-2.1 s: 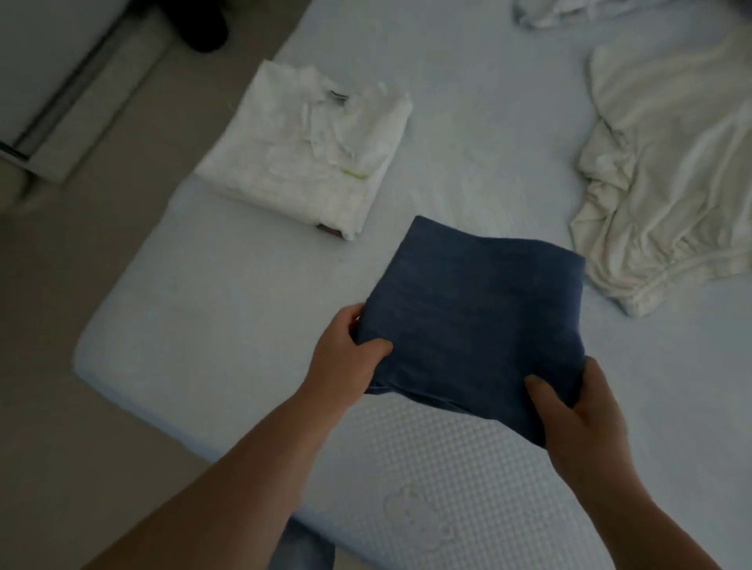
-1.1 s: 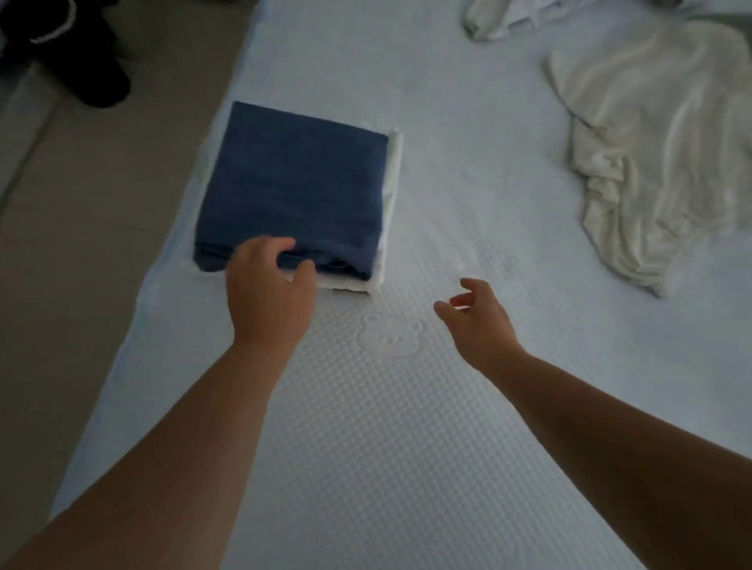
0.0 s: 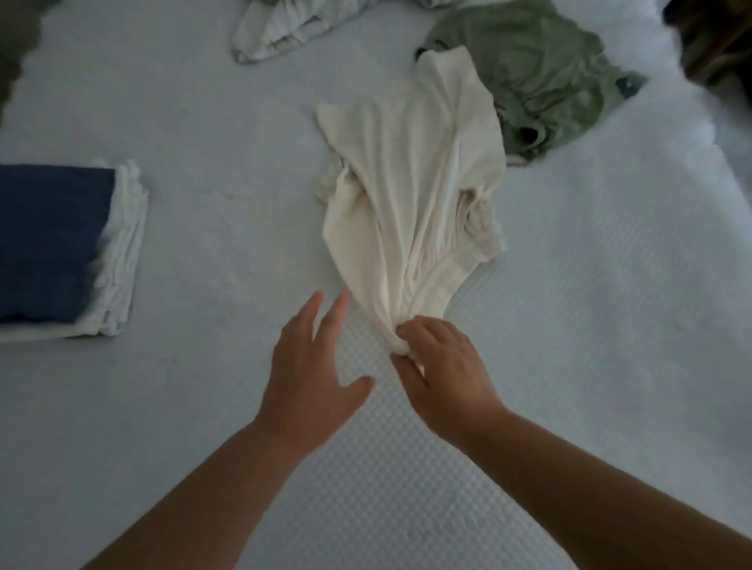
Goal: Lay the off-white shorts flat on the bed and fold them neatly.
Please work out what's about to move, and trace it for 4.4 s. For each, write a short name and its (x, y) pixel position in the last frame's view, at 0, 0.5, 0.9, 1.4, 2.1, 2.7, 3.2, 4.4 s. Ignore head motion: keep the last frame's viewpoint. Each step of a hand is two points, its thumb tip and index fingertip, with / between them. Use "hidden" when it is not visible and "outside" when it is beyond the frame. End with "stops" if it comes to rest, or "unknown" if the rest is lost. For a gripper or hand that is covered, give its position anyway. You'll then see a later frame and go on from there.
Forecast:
off-white shorts: (414, 194) hidden hidden hidden hidden hidden hidden (333, 415)
right hand: (395, 355)/(394, 342) outside/(369, 537) unknown

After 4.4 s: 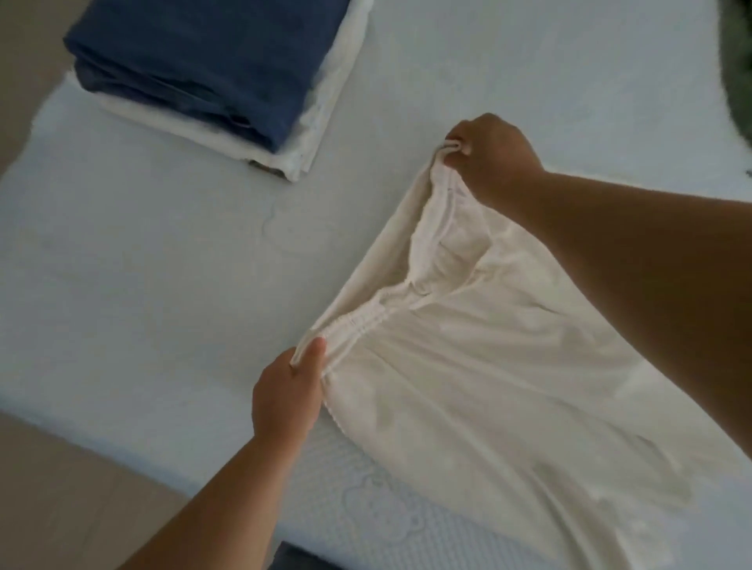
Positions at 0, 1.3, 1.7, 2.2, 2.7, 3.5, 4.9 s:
off-white shorts: (511, 370) (517, 332) (518, 380) (541, 422) (520, 409) (495, 437) (549, 432)
left hand: (318, 334)/(318, 362) (320, 356)/(292, 355) (367, 445)/(375, 436) (387, 433)/(386, 414) (406, 469)/(407, 466) (399, 493)/(400, 489) (419, 478)/(415, 462)
right hand: (451, 152)/(449, 147) (508, 484)/(515, 457) outside outside outside/(596, 569) outside outside

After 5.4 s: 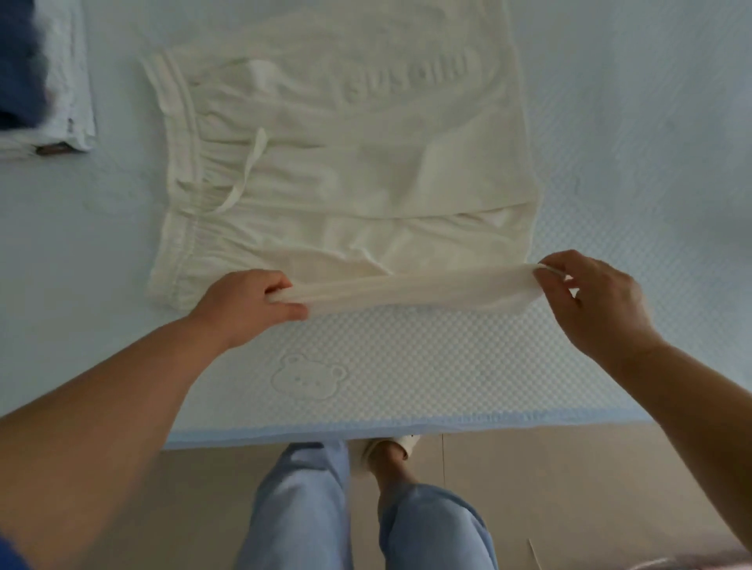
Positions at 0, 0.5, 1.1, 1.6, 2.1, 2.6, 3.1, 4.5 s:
off-white shorts: (353, 170) (346, 112) (371, 108) (359, 109) (381, 123) (346, 402) (395, 303) (442, 320)
left hand: (304, 308)/(290, 299) (238, 97)/(216, 119) (254, 16)/(240, 34) (253, 72)/(226, 53) (154, 136)/(174, 137) (153, 312)/(153, 318) (253, 229)/(245, 216) (515, 246)/(507, 247)
right hand: (537, 269)/(538, 267) (542, 50)/(538, 57) outside outside (627, 96)/(626, 80) (621, 304)/(614, 294) (540, 207)/(526, 204) (533, 272)/(530, 264)

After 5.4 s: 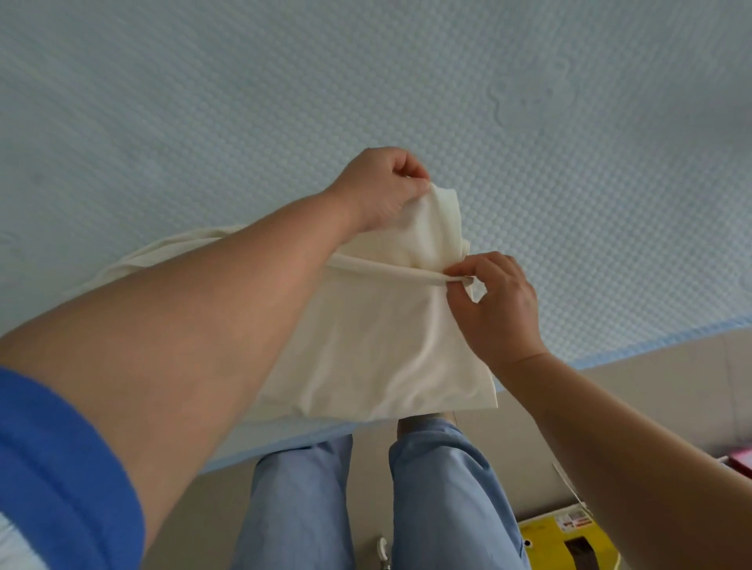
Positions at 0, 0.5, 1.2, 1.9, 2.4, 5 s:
off-white shorts: (358, 329) (353, 323) (359, 323) (359, 318) (343, 315) hidden
left hand: (427, 178)/(430, 181) (410, 217)/(407, 201) (392, 165)/(386, 173) (395, 214)/(392, 206) (387, 217)/(378, 214) unknown
right hand: (454, 282)/(448, 275) (460, 246)/(446, 239) (446, 291)/(434, 294) (446, 224)/(437, 219) (444, 206)/(437, 193) unknown

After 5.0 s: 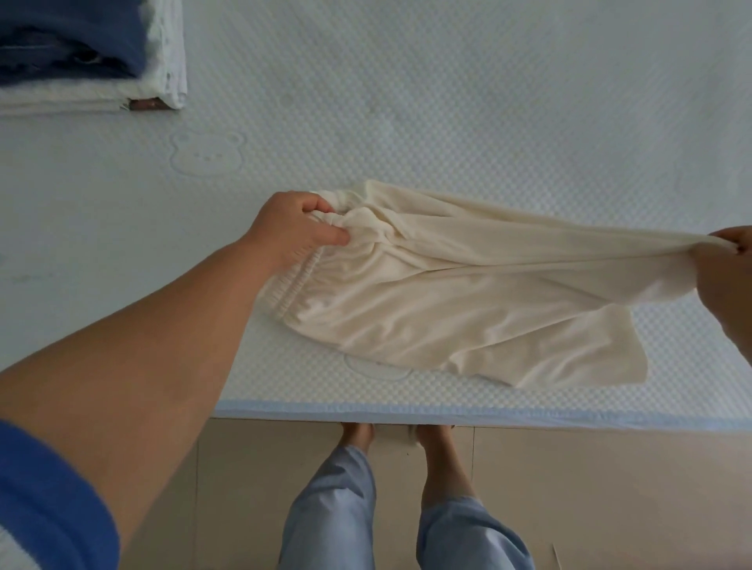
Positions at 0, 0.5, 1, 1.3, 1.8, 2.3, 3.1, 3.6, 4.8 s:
off-white shorts: hidden (509, 268) (741, 305) (589, 421) (471, 267) (482, 208) (481, 189) (476, 193) (493, 208)

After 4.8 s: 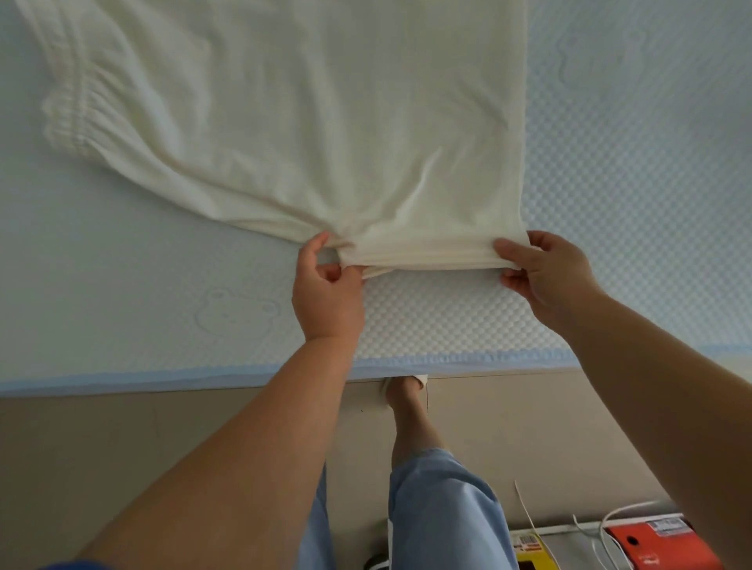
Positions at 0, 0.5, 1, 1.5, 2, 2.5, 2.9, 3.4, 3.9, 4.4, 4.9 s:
off-white shorts: (317, 123) (315, 128) (315, 129) (294, 75) (275, 69) (282, 70) (291, 57) (293, 63) (293, 63) (288, 62) (198, 58)
left hand: (349, 259)/(332, 229) (356, 256)/(351, 244) (354, 285)/(365, 266) (359, 160)/(359, 173) (364, 123)/(339, 150) (340, 107)/(327, 131) (362, 114)/(345, 104) (405, 180)/(376, 117) (394, 177)/(387, 137) (405, 144)/(398, 113) (249, 23)/(312, 69)
right hand: (494, 240)/(506, 235) (496, 262)/(527, 231) (490, 277)/(478, 248) (497, 152)/(483, 150) (513, 100)/(508, 107) (510, 92)/(507, 104) (491, 98)/(496, 73) (468, 140)/(490, 79) (492, 133)/(531, 98) (480, 93)/(498, 85) (285, 84)/outside

